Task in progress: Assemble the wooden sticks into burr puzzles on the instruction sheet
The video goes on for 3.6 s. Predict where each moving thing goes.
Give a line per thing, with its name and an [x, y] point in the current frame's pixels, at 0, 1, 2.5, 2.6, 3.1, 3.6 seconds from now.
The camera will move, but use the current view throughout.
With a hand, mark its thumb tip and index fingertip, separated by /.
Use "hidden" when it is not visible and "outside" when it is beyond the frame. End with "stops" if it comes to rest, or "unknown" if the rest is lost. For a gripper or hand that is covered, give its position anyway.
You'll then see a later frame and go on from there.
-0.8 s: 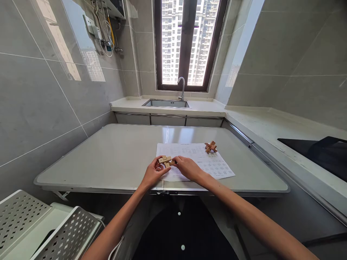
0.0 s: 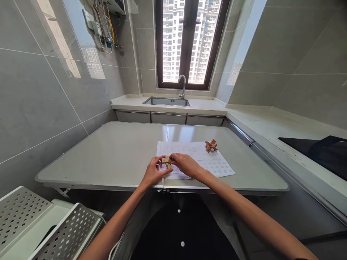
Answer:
light wooden burr puzzle: [167, 162] [167, 162] [214, 152] [215, 153] [216, 156] [216, 156]
left hand: [172, 170]/[167, 157] [173, 171]/[169, 158] [173, 169]/[172, 164] [173, 169]/[172, 164] [170, 169]/[170, 167] [160, 164]/[160, 164]
right hand: [172, 162]/[170, 161] [172, 160]/[170, 160] [217, 151]/[217, 159] [219, 151]/[219, 158] [219, 159]/[220, 168] [217, 163]/[218, 172]

